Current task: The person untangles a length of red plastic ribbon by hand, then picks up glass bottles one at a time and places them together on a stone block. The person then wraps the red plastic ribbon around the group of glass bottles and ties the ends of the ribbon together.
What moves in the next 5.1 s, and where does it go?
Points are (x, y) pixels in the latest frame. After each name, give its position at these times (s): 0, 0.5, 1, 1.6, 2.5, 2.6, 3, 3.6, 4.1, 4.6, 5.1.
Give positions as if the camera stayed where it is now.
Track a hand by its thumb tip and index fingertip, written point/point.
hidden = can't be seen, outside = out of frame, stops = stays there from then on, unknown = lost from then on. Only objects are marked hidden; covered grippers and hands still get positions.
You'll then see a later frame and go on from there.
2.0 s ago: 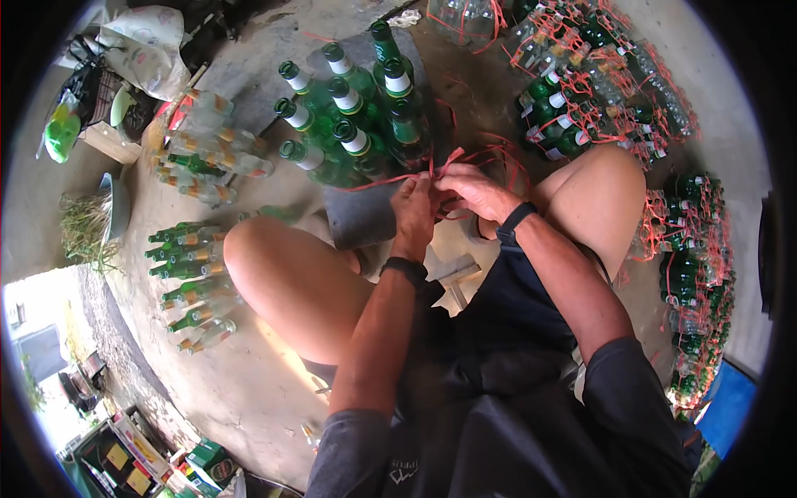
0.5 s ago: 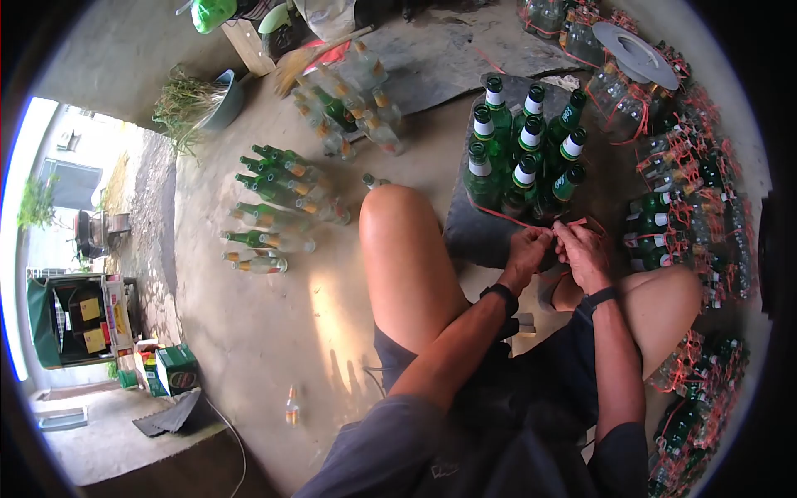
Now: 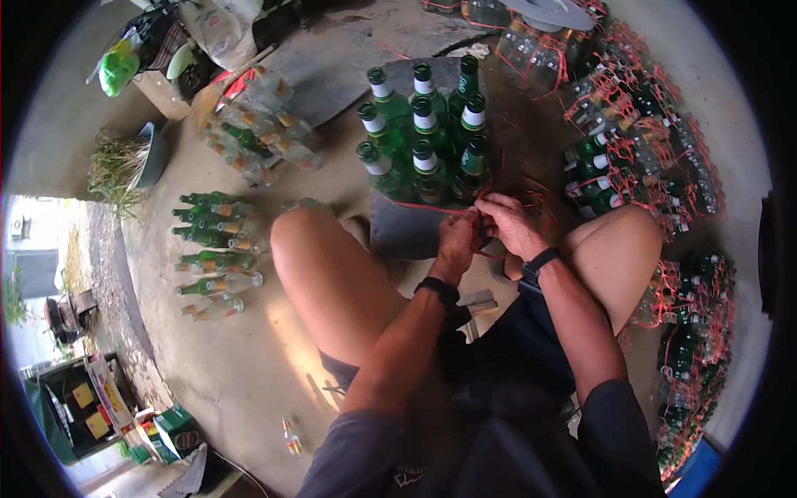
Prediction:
red plastic ribbon: (471, 210) (472, 207) (479, 208) (482, 204) (479, 198) stops
right hand: (479, 201)/(477, 205) (484, 205)/(477, 206) (489, 216)/(490, 216) (490, 211)/(487, 207) (499, 189)/(495, 191) (499, 187)/(495, 189) (495, 189)/(494, 189) (486, 197)/(487, 196) stops

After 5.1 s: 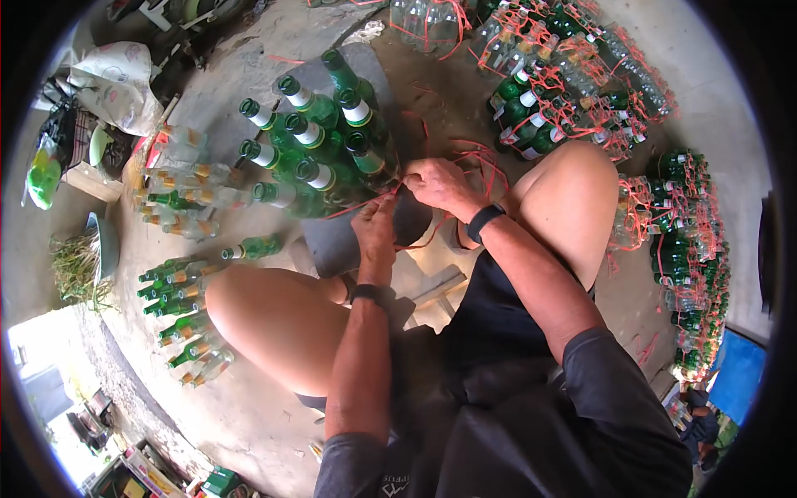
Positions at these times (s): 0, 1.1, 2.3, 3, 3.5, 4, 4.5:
right hand: (410, 177)/(414, 181) (411, 182)/(413, 185) (401, 196)/(402, 201) stops

